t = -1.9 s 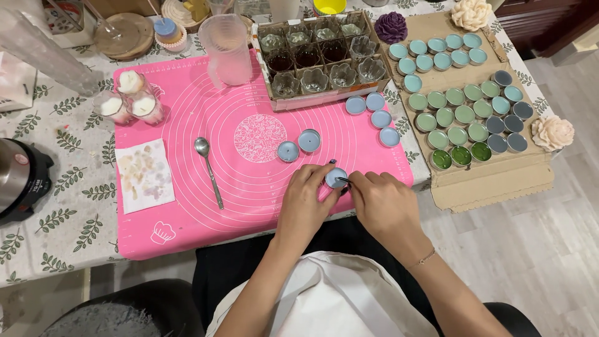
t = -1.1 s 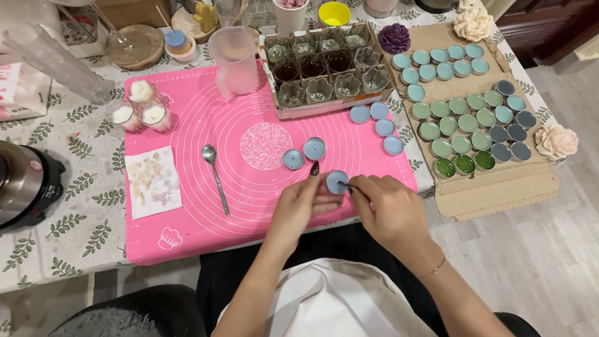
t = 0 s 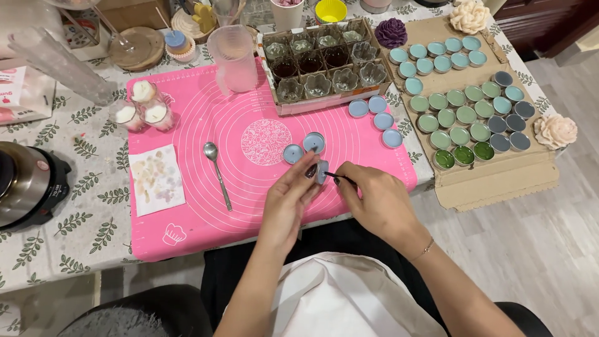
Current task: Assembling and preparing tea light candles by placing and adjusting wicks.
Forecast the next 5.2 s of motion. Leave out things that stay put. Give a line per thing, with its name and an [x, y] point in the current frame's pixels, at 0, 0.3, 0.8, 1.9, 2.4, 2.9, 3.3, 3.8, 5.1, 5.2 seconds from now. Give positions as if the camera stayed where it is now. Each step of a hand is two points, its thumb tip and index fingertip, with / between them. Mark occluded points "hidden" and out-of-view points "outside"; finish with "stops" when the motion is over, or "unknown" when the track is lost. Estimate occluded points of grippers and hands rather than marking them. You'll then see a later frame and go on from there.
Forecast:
black tweezers: [335, 176] [331, 176] [317, 172] [342, 155] [443, 170] [436, 175] [370, 186] [361, 190] [348, 190] [347, 189]
blue tea light candle: [321, 172] [318, 174] [306, 171] [295, 155] [303, 156] stops
blue tea light candle: [392, 139] [392, 139] [392, 139] [392, 139] [392, 139] [381, 156] [349, 182] [346, 186] [339, 188] [337, 188]
left hand: [306, 171]/[315, 155] [305, 169]/[321, 174] [294, 168]/[300, 157] [298, 167]/[288, 141] [405, 166]/[384, 129] [392, 162]/[373, 136] [359, 192]/[344, 162] [355, 195]/[344, 170] [334, 174]/[339, 195] [330, 176]/[341, 191]
right hand: [342, 181]/[340, 177] [338, 184]/[338, 179] [324, 179]/[325, 173] [351, 165]/[349, 158] [442, 173]/[439, 171] [439, 182]/[435, 178] [378, 193]/[378, 184] [371, 199]/[370, 191] [360, 198]/[357, 189] [359, 197]/[357, 188]

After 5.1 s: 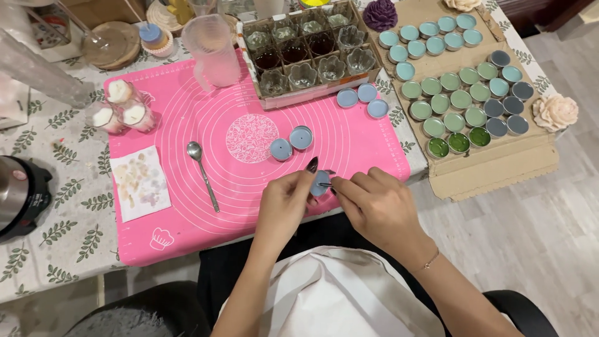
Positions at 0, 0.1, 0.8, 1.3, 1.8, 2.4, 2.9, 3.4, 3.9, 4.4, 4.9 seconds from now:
black tweezers: [328, 185] [326, 184] [323, 177] [323, 177] [319, 175] [314, 174] [346, 176] [386, 179] [418, 185] [386, 179] [327, 184]
blue tea light candle: [320, 183] [318, 183] [313, 175] [313, 176] [311, 172] [304, 171] [279, 149] [281, 144] stops
blue tea light candle: [347, 97] [347, 97] [347, 97] [347, 97] [347, 97] [347, 97] [347, 97] [347, 97] [349, 100] [325, 181] [310, 181]
left hand: [313, 169]/[322, 190] [309, 171]/[323, 186] [305, 176]/[309, 166] [304, 180]/[309, 168] [297, 172]/[304, 159] [295, 175]/[294, 159] [265, 146]/[266, 134] [299, 131]/[292, 113] [355, 108]/[338, 95] [335, 187]/[338, 171] [293, 180]/[315, 175]
right hand: [340, 193]/[336, 183] [339, 192]/[336, 183] [334, 186]/[332, 177] [334, 186]/[333, 177] [329, 184]/[329, 177] [326, 183]/[324, 176] [351, 183]/[349, 177] [380, 179]/[382, 170] [410, 181]/[409, 177] [377, 176]/[378, 172] [333, 192]/[330, 181]

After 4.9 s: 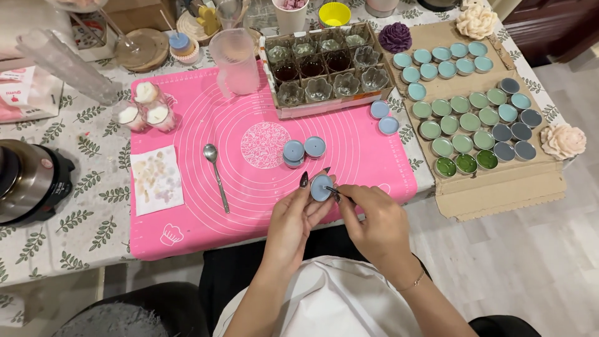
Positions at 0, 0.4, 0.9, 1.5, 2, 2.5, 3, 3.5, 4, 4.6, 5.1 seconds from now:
black tweezers: [338, 192] [329, 194] [321, 194] [325, 185] [327, 187] [326, 185] [327, 184] [331, 182] [329, 179] [358, 181] [434, 189]
blue tea light candle: [321, 188] [317, 189] [314, 192] [316, 183] [318, 184] [317, 182] [317, 182] [323, 180] [318, 175] [320, 182] [320, 176]
left hand: [305, 186]/[326, 182] [300, 187]/[320, 181] [300, 188]/[316, 179] [303, 179]/[319, 188] [309, 176]/[314, 178] [306, 174]/[307, 170] [305, 175]/[310, 168] [313, 185]/[303, 163] [311, 184]/[302, 163] [310, 178]/[305, 170] [388, 159]/[371, 128]
right hand: [343, 200]/[341, 189] [337, 202]/[336, 193] [331, 202]/[330, 195] [334, 194]/[332, 187] [336, 197]/[333, 188] [337, 195]/[333, 187] [336, 193]/[334, 185] [340, 193]/[339, 186] [336, 188]/[335, 183] [361, 187]/[361, 180] [428, 186]/[432, 181]

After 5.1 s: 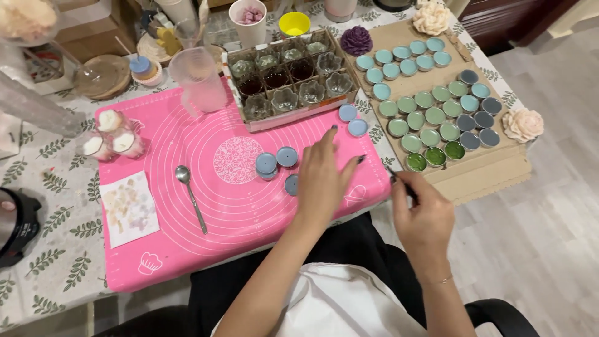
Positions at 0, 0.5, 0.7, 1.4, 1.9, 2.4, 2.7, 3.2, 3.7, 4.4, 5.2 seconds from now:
black tweezers: [402, 183] [428, 191] [405, 188] [308, 189] [299, 190] [294, 188] [289, 185] [291, 185] [292, 186] [339, 188] [406, 176]
blue tea light candle: [358, 127] [359, 140] [339, 176] [293, 184] [290, 185] [290, 183] [286, 180] [285, 180] [284, 182] [288, 184] [294, 182]
left hand: [356, 158]/[337, 131] [368, 145]/[343, 117] [351, 186]/[346, 163] [273, 185]/[290, 176] [269, 185]/[286, 178] [270, 180]/[289, 183] [266, 178]/[286, 179] [269, 178]/[281, 168] [268, 179]/[277, 167] [291, 199]/[273, 178] [358, 144]/[328, 112]
right hand: [396, 181]/[400, 176] [418, 185]/[421, 181] [396, 183]/[399, 179] [317, 199]/[314, 190] [308, 200]/[305, 192] [303, 195]/[301, 189] [298, 193]/[296, 186] [300, 193]/[296, 183] [301, 194]/[298, 186] [334, 189]/[333, 183] [398, 172]/[398, 167]

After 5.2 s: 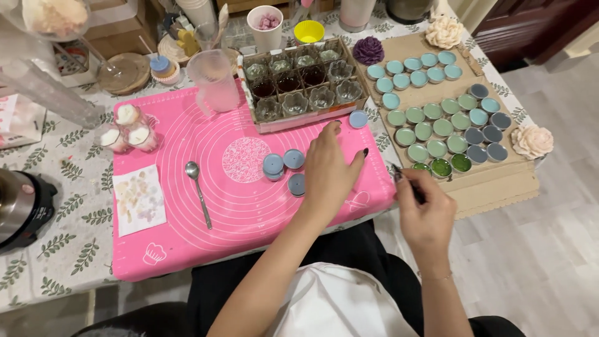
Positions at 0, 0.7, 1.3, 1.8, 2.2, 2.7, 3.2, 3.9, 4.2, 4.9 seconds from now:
black tweezers: [409, 184] [442, 188] [418, 187] [332, 179] [294, 187] [300, 183] [289, 183] [284, 182] [285, 185] [291, 178]
blue tea light candle: [358, 119] [365, 121] [351, 154] [267, 177] [268, 179] [272, 174] [271, 177] [277, 180] [282, 181] [282, 173]
left hand: [365, 150]/[338, 117] [375, 144]/[355, 123] [366, 161]/[357, 145] [249, 172]/[255, 151] [245, 175]/[253, 154] [254, 177]/[272, 156] [251, 177]/[270, 160] [258, 177]/[277, 166] [260, 173]/[284, 181] [261, 172]/[274, 151]
right hand: [402, 179]/[402, 175] [432, 181]/[433, 179] [409, 182]/[411, 180] [323, 178]/[323, 174] [289, 188]/[288, 177] [293, 185]/[291, 173] [293, 190]/[291, 179] [292, 191]/[288, 182] [294, 194]/[291, 183] [298, 186]/[296, 178]

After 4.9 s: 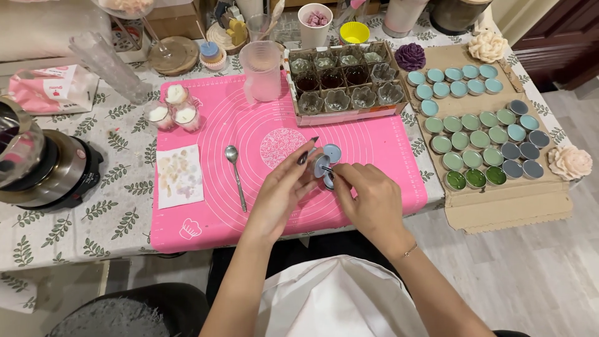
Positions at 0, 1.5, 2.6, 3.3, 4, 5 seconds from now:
black tweezers: [330, 171] [356, 178] [380, 190] [383, 184] [345, 149] [384, 127]
blue tea light candle: [321, 166] [309, 168] [338, 178] [329, 184] [315, 152] [347, 134]
blue tea light candle: [331, 153] [331, 153] [331, 153] [331, 153] [334, 154] [374, 128]
left hand: [302, 162]/[314, 143] [296, 165]/[308, 152] [331, 166]/[325, 158] [341, 190]/[317, 168] [324, 160]/[311, 141] [355, 147]/[339, 124]
right hand: [336, 179]/[336, 172] [352, 185]/[356, 173] [373, 190]/[375, 183] [374, 189]/[372, 179] [334, 170]/[340, 141] [370, 138]/[382, 124]

